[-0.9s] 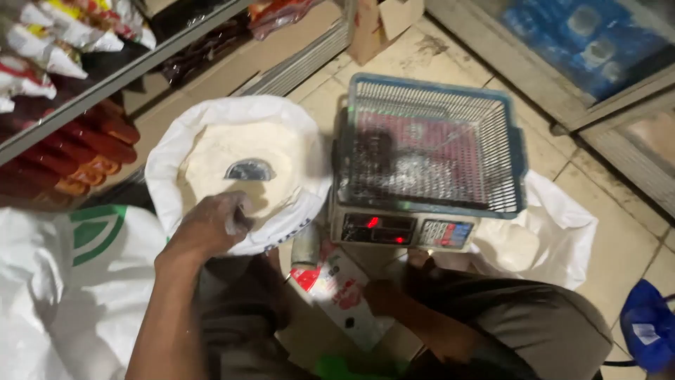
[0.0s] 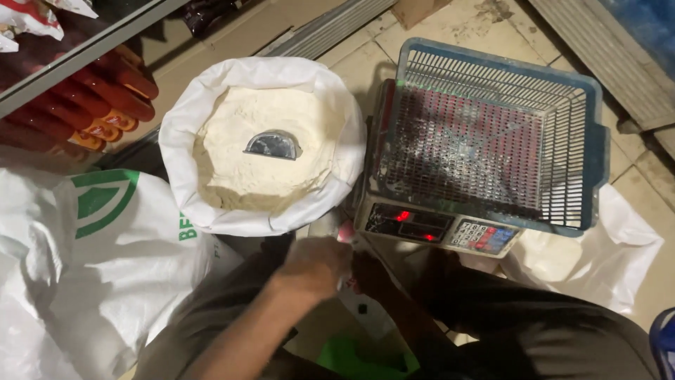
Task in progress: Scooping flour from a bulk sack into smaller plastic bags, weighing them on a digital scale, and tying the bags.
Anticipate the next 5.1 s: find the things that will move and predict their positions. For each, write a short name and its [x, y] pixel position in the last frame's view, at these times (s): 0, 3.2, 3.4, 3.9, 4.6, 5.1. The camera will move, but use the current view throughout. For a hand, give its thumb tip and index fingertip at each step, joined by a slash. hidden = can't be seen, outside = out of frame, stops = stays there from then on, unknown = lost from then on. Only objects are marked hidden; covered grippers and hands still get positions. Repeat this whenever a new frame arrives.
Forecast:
small clear plastic bag: hidden hidden [340, 260] [351, 275] [360, 165] [337, 113]
red and white pack of plastic bags: [356, 293] [347, 281] [341, 271] [358, 286] [334, 264] [334, 264]
left hand: [340, 270]/[336, 274] [355, 272]/[349, 273] [352, 311]/[356, 288] [328, 306]/[343, 256] [257, 143]/[258, 133] [244, 110]/[250, 90]
right hand: [353, 289]/[352, 257] [348, 267]/[352, 271] [358, 270]/[358, 271] [367, 276]/[373, 275] [412, 104]/[411, 112] [390, 28]/[390, 31]

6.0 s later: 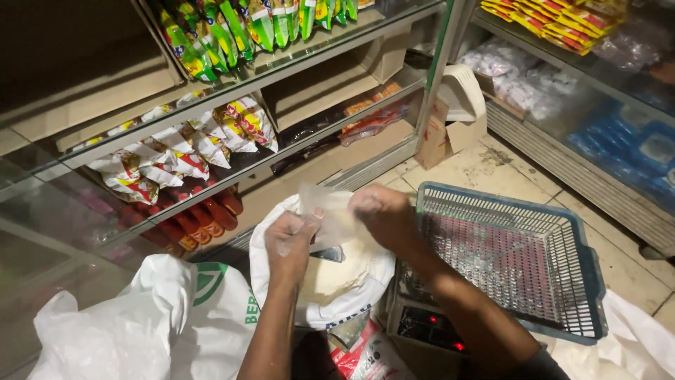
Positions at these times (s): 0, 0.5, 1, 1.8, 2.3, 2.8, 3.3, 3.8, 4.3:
metal flour scoop: [329, 253] [329, 253] [329, 253] [329, 253] [329, 253] [327, 237] [329, 227] [310, 233] [354, 210]
small clear plastic bag: [330, 214] [337, 214] [333, 217] [319, 222] [282, 222] [236, 237] [244, 239] [252, 237] [300, 233]
left hand: [325, 212]/[315, 229] [309, 214]/[311, 215] [315, 210]/[316, 208] [325, 242]/[301, 208] [263, 240]/[260, 208] [203, 243]/[208, 210] [224, 233]/[223, 235] [228, 226]/[229, 236] [276, 215]/[279, 228]
right hand: [353, 208]/[353, 214] [370, 195]/[370, 204] [364, 202]/[361, 204] [337, 195]/[336, 208] [304, 223]/[294, 210] [333, 245]/[331, 229] [338, 227]/[345, 217] [307, 242]/[317, 228] [371, 217]/[373, 205]

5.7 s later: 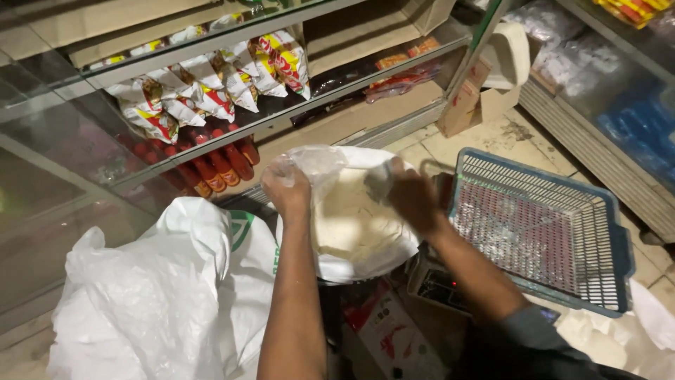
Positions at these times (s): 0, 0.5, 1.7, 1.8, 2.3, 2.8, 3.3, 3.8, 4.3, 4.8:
metal flour scoop: [381, 182] [359, 202] [355, 156] [342, 167] [375, 155] [384, 202] [343, 228] [397, 175] [343, 162] [330, 164]
small clear plastic bag: [314, 169] [318, 174] [336, 180] [335, 191] [326, 181] [327, 182] [324, 185] [333, 183] [342, 195] [332, 192]
left hand: [293, 168]/[280, 169] [294, 173]/[298, 182] [319, 167]/[324, 172] [311, 169]/[319, 177] [293, 171]/[297, 178] [298, 177]/[307, 179] [294, 175]/[302, 175] [299, 168]/[305, 174] [320, 173]/[328, 178] [299, 173]/[303, 178]
right hand: [403, 186]/[398, 161] [358, 218]/[361, 200] [371, 163]/[364, 141] [351, 153]/[343, 146] [382, 150]/[388, 158] [387, 207]/[390, 196] [355, 236]/[348, 225] [409, 183]/[398, 168] [352, 140]/[357, 149] [350, 149]/[347, 142]

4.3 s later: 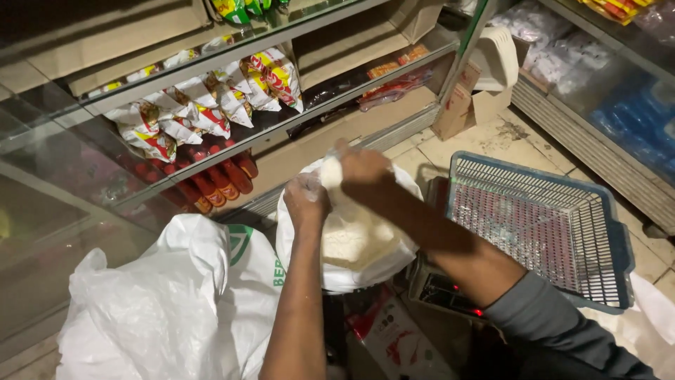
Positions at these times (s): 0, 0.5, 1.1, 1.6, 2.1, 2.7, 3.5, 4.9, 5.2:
metal flour scoop: [334, 170] [322, 173] [362, 215] [334, 238] [393, 177] [314, 173] [365, 202] [313, 176] [312, 170]
small clear plastic bag: [337, 203] [328, 200] [319, 190] [322, 192] [327, 191] [322, 206] [314, 193] [324, 203] [320, 201]
left hand: [315, 182]/[322, 187] [294, 183]/[298, 188] [292, 185]/[301, 186] [291, 182]/[302, 183] [295, 180]/[302, 179] [290, 185]/[296, 187] [283, 186]/[292, 190] [291, 182]/[299, 184] [282, 185]/[288, 189]
right hand: [341, 148]/[347, 157] [341, 157]/[337, 151] [370, 223]/[369, 201] [343, 255]/[345, 253] [404, 191]/[402, 168] [323, 169]/[315, 167] [367, 214]/[370, 198] [321, 168]/[322, 162] [339, 162]/[332, 148]

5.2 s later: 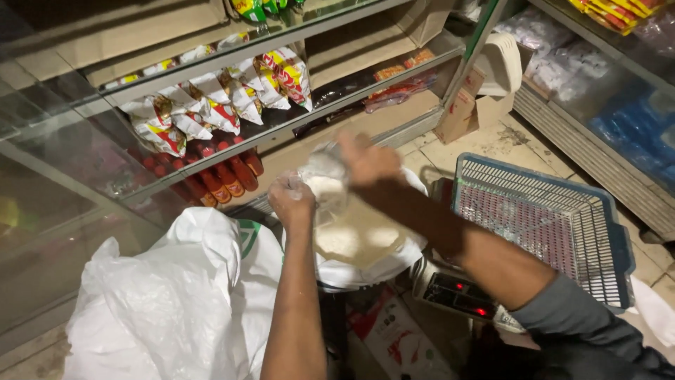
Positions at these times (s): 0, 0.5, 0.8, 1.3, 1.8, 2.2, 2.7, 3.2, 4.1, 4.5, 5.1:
metal flour scoop: [326, 164] [378, 210] [359, 224] [335, 242] [402, 176] [357, 165] [346, 158] [383, 223] stops
small clear plastic bag: [328, 197] [328, 197] [331, 195] [331, 192] [339, 194] [351, 198] [345, 195] [340, 193] [360, 198] stops
left hand: [292, 180]/[296, 184] [297, 183]/[306, 185] [298, 181]/[307, 185] [298, 178]/[303, 186] [305, 175]/[311, 182] [322, 180]/[333, 180] [316, 176]/[324, 174] [314, 179]/[319, 177] [329, 178]/[329, 181] stops
right hand: [352, 157]/[346, 143] [382, 220]/[380, 202] [363, 230]/[367, 217] [339, 244]/[338, 225] [412, 187]/[404, 174] [377, 175]/[370, 143] [370, 147]/[357, 129] [390, 215]/[385, 196] [382, 182]/[378, 184] [377, 172]/[373, 180] [362, 191]/[365, 193]

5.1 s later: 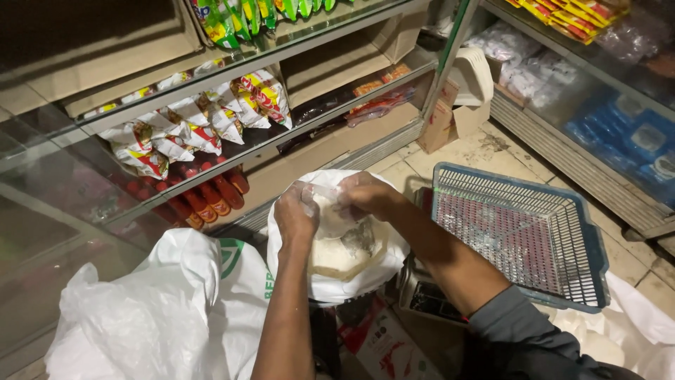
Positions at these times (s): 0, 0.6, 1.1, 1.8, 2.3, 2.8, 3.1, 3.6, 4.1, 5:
small clear plastic bag: [334, 211] [342, 210] [341, 199] [345, 180] [536, 184] [504, 241] [500, 244] [475, 244] [489, 245] [507, 248]
left hand: [306, 187]/[308, 191] [312, 205]/[305, 189] [317, 178]/[314, 173] [306, 147]/[300, 139] [488, 134]/[506, 133] [484, 215]/[485, 206] [485, 219]/[482, 218] [438, 220]/[433, 216] [493, 231]/[484, 227] [498, 248]/[503, 230]
right hand: [339, 202]/[342, 204] [360, 167]/[350, 167] [365, 167]/[365, 153] [389, 141]/[377, 135] [604, 153]/[597, 149] [547, 246]/[545, 226] [527, 222]/[525, 214] [515, 224]/[510, 223] [502, 242]/[509, 229] [534, 254]/[520, 228]

